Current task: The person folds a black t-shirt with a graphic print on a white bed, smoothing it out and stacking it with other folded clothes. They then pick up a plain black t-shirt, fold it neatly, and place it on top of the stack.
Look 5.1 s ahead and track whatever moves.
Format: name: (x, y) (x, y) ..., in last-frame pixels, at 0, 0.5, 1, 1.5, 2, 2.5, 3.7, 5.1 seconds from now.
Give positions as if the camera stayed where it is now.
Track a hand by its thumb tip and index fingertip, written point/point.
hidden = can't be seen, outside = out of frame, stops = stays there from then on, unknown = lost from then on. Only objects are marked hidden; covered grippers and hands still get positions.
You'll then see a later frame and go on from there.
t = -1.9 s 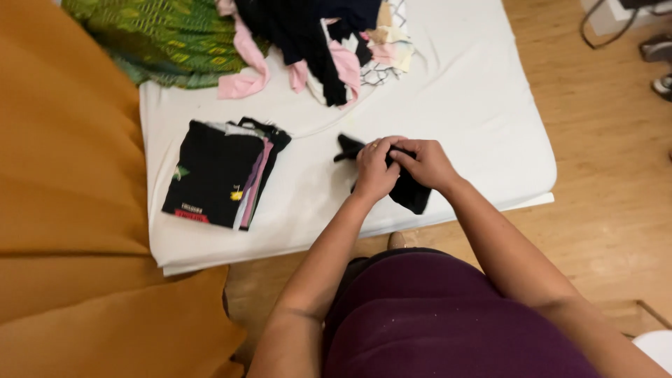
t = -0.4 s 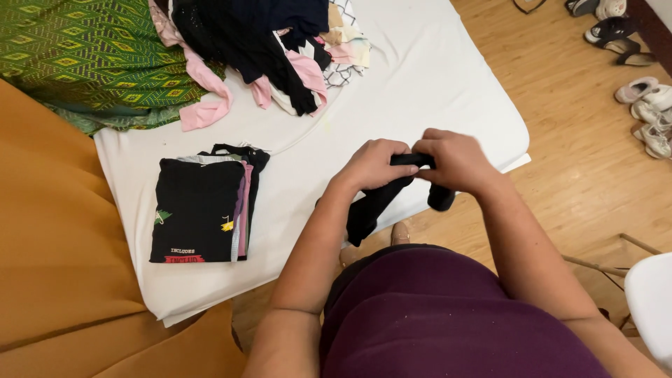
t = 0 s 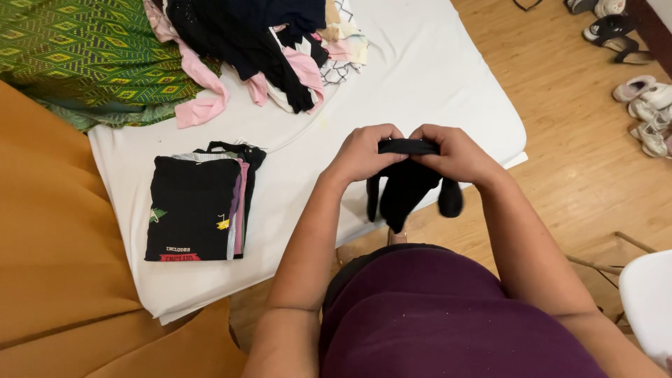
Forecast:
plain black t-shirt: (407, 181) (402, 169) (396, 169) (394, 162) (396, 153) (377, 139) (342, 142) (349, 166)
left hand: (404, 159)/(402, 149) (391, 153)/(386, 143) (367, 154)/(359, 145) (373, 139)/(365, 130) (404, 123)/(389, 102) (308, 147)/(301, 143) (308, 215)/(302, 205) (372, 215)/(366, 200)
right hand: (418, 160)/(412, 155) (430, 150)/(419, 144) (428, 143)/(422, 138) (419, 134)/(412, 129) (407, 119)/(404, 111) (453, 93)/(437, 84) (464, 146)/(447, 139) (381, 204)/(374, 203)

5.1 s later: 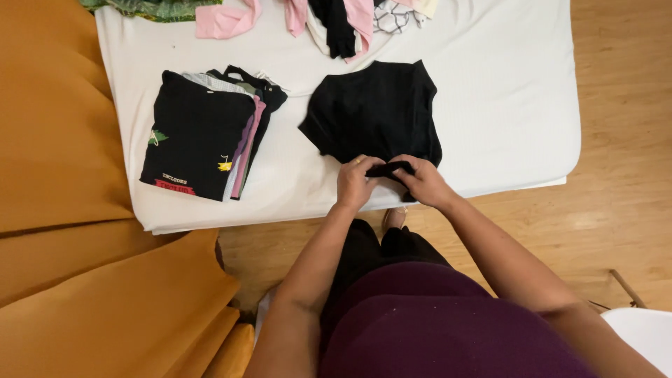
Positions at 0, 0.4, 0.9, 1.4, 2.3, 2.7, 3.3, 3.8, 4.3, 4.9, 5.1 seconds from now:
plain black t-shirt: (374, 118) (394, 140) (438, 110) outside (412, 126) (413, 117) (418, 111) (414, 114) (415, 118) stops
left hand: (381, 179)/(380, 161) (323, 148)/(328, 131) (302, 91)/(304, 75) unknown
right hand: (395, 172)/(388, 167) (453, 171)/(442, 161) (544, 73)/(541, 70) outside (517, 161)/(508, 159) (511, 152)/(505, 149) (506, 134)/(508, 129) (511, 138)/(512, 131) (515, 139)/(519, 129) (515, 137)/(522, 127) (512, 130)/(520, 123)

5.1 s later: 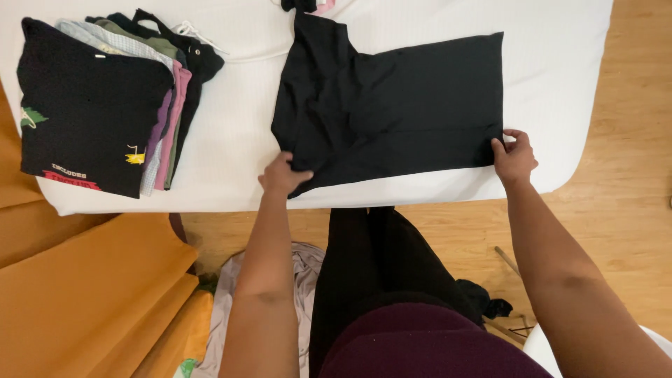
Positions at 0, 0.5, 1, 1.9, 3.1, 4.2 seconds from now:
plain black t-shirt: (384, 113) (384, 119) (385, 120) (384, 117) (363, 112) (383, 120)
left hand: (310, 176)/(289, 159) (319, 127)/(306, 119) (306, 130)/(292, 120) (311, 150)/(284, 133) (288, 118)/(275, 95) (301, 188)/(281, 170)
right hand: (494, 143)/(506, 135) (486, 143)/(490, 123) (484, 133)/(492, 116) (483, 135)/(496, 118) (325, 117)/(319, 98) (473, 138)/(488, 126)

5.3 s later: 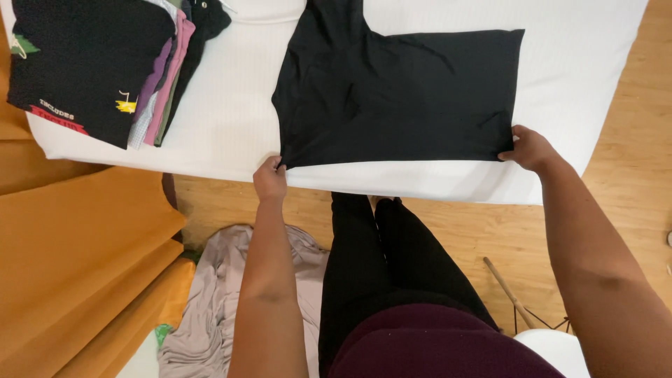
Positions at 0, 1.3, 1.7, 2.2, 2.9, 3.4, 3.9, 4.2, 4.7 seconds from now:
plain black t-shirt: (391, 97) (376, 89) (379, 90) (387, 96) (392, 94) (390, 97) (387, 101) (389, 100) (397, 107)
left hand: (284, 166)/(279, 157) (304, 97)/(288, 77) (300, 102)/(289, 88) (302, 146)/(286, 139) (305, 163)/(291, 159) (309, 130)/(284, 117) (378, 126)/(377, 91) (356, 70)/(364, 34) (329, 27)/(329, 23)
right hand: (499, 158)/(505, 137) (336, 110)/(344, 93) (365, 112)/(366, 100) (480, 136)/(490, 120) (492, 138)/(509, 118) (484, 113)/(516, 83) (383, 131)/(388, 99) (405, 81)/(417, 47) (459, 61)/(458, 47)

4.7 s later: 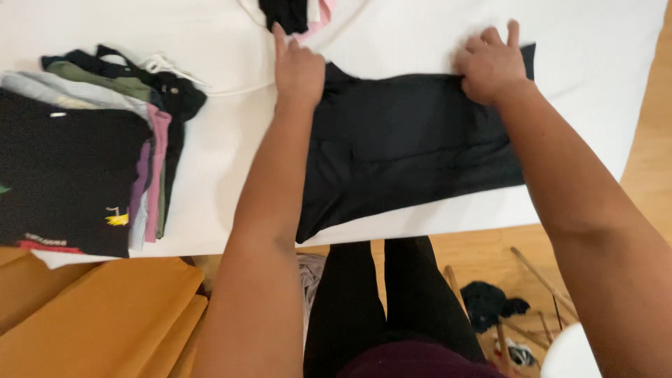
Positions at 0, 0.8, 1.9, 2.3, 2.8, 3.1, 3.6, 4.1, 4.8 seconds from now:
plain black t-shirt: (404, 143) (402, 154) (404, 172) (390, 173) (395, 166) (404, 169) (404, 177) (403, 176) (392, 169)
left hand: (313, 74)/(311, 67) (324, 190)/(343, 171) (372, 182)/(356, 157) (304, 173)/(271, 155) (374, 197)/(355, 172) (367, 183)/(341, 159) (408, 190)/(386, 165) (380, 176)/(357, 154) (262, 174)/(253, 168)
right hand: (465, 78)/(461, 62) (516, 123)/(506, 119) (435, 183)/(436, 150) (455, 150)/(470, 115) (500, 133)/(536, 117) (511, 137)/(529, 137) (466, 168)/(478, 142) (458, 160)/(478, 123) (393, 199)/(396, 178)

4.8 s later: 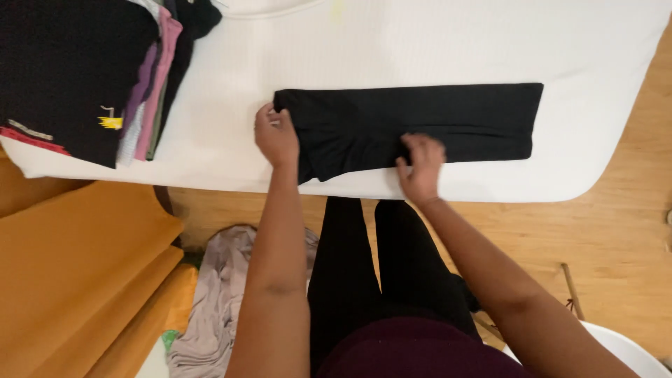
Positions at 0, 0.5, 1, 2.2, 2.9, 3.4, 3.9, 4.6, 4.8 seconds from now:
plain black t-shirt: (407, 126) (393, 116) (392, 111) (411, 116) (419, 127) (415, 122) (423, 121) (421, 119) (416, 114)
left hand: (281, 111)/(273, 104) (289, 92)/(270, 97) (275, 68)/(274, 74) (358, 109)/(344, 88) (378, 130)/(340, 109) (358, 110)/(322, 102) (314, 77)/(300, 86) (380, 110)/(350, 94) (389, 129)/(363, 107)
right hand: (403, 157)/(411, 135) (345, 140)/(363, 140) (327, 136)/(337, 136) (386, 109)/(413, 83) (487, 105)/(532, 79) (497, 110)/(534, 79) (539, 84)/(550, 85) (531, 98)/(553, 102) (527, 102)/(542, 109)

